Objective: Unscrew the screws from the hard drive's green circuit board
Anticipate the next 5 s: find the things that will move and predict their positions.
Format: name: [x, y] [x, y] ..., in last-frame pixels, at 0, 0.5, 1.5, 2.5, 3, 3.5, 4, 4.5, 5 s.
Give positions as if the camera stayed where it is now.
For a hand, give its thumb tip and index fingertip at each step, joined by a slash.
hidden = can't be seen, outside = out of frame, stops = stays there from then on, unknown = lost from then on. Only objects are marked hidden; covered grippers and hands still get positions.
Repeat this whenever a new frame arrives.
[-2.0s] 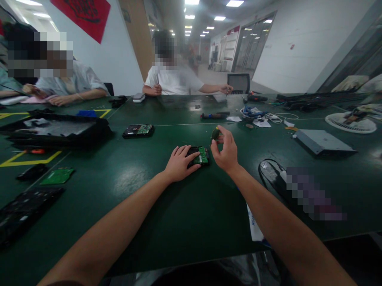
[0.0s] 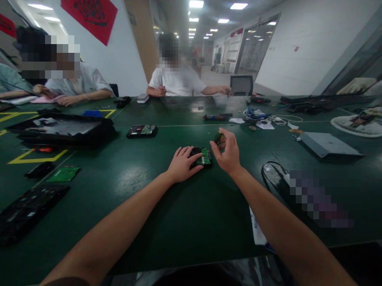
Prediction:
yellow and black screwdriver: [218, 139] [218, 138] [218, 138] [218, 138] [213, 139] [215, 142] [213, 145] [212, 142] [212, 140]
right hand: [214, 143]/[219, 128] [215, 143]/[220, 126] [216, 143]/[220, 128] [217, 141]/[218, 127] [214, 132]/[214, 130] [215, 136]/[214, 136] [212, 137]/[211, 140] [213, 136]/[211, 138] [213, 140]/[212, 140]

